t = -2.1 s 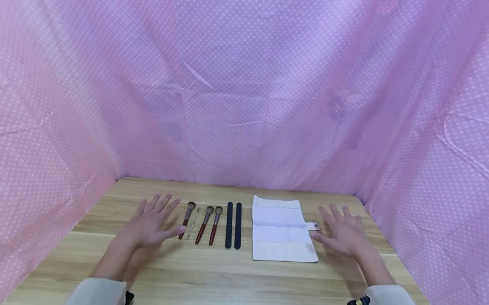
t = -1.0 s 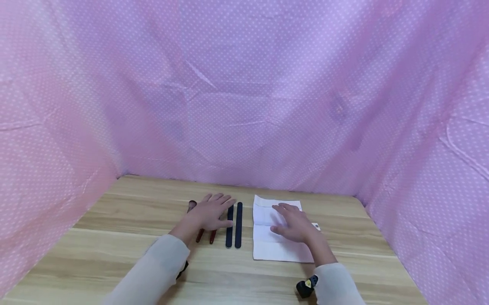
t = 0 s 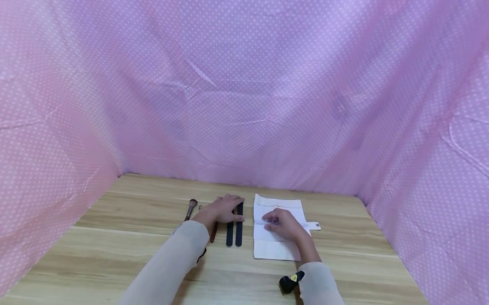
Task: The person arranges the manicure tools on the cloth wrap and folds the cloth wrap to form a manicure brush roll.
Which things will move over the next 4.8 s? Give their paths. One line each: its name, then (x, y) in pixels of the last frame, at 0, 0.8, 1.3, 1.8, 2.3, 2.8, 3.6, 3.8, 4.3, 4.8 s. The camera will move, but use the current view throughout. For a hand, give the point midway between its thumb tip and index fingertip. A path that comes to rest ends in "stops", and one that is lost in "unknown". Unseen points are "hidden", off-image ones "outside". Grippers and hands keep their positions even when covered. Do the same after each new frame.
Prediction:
black nail file: (239, 225) (239, 225) (240, 223) (242, 221) (244, 209) (252, 196) (258, 196) (259, 200) (260, 204) (260, 205)
left hand: (243, 210) (242, 209) (242, 210) (243, 207) (245, 188) (250, 177) (255, 178) (256, 182) (257, 186) (258, 188)

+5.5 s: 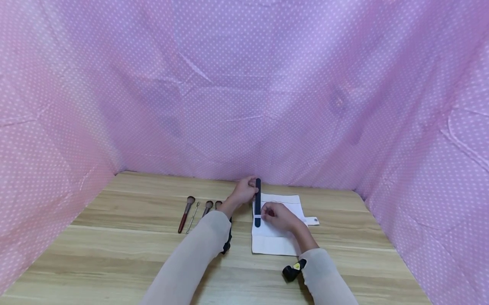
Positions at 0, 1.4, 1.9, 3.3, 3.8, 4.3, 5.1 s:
black nail file: (258, 203) (258, 214) (258, 217) stops
left hand: (256, 185) (256, 196) (256, 201) (253, 206) (241, 200) (231, 202) (229, 205)
right hand: (261, 219) (261, 218) (261, 218) (269, 222) stops

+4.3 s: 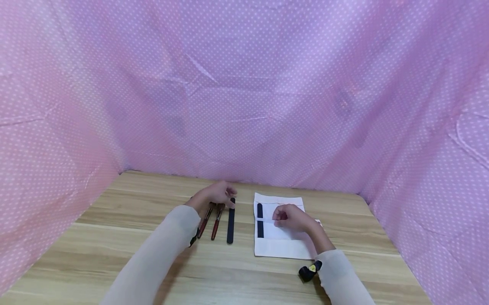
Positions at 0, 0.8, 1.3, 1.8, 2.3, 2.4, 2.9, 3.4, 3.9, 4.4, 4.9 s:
black nail file: (231, 221) (231, 218) (234, 212) (254, 197) (265, 193) (266, 193) (268, 195) (270, 199) (270, 203) (270, 208) (270, 209)
left hand: (234, 201) (232, 204) (238, 193) (251, 177) (259, 173) (261, 174) (263, 178) (267, 182) (267, 187) (267, 191) (267, 193)

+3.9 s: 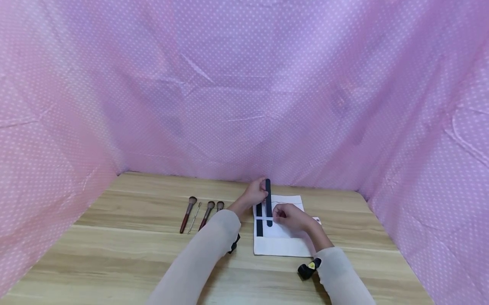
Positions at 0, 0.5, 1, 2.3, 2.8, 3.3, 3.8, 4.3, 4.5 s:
black nail file: (269, 202) (269, 207) (269, 209) (269, 214) stops
left hand: (265, 186) (266, 191) (266, 192) (266, 197) stops

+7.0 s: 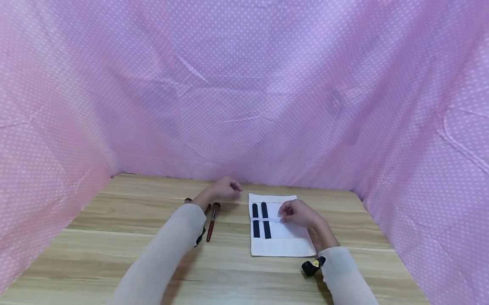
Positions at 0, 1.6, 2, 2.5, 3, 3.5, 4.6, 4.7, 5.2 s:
red-handled brush: (212, 222) (219, 223) (226, 227) (231, 217) (253, 205) (275, 195) (276, 201) stops
left hand: (238, 195) (217, 221) (228, 225) (234, 217) (256, 201) (271, 190) (271, 191) stops

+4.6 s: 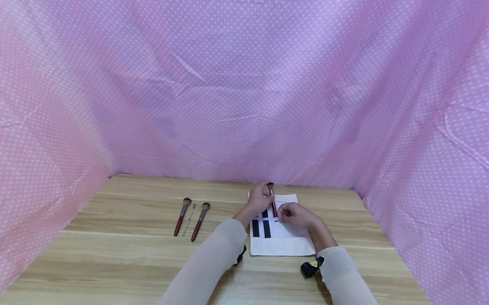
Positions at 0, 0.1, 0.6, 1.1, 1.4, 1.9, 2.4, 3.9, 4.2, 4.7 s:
red-handled brush: (274, 202) (273, 203) (274, 205) (273, 208) (274, 210) (276, 217) (276, 218) stops
left hand: (270, 190) (271, 191) (272, 193) (273, 199) (274, 202) (275, 206) (275, 209) (276, 212) (277, 210) (263, 198)
right hand: (281, 221) (281, 221) (280, 222) (280, 221) (280, 221) (280, 221) (280, 220) (290, 215) (288, 222) (287, 223)

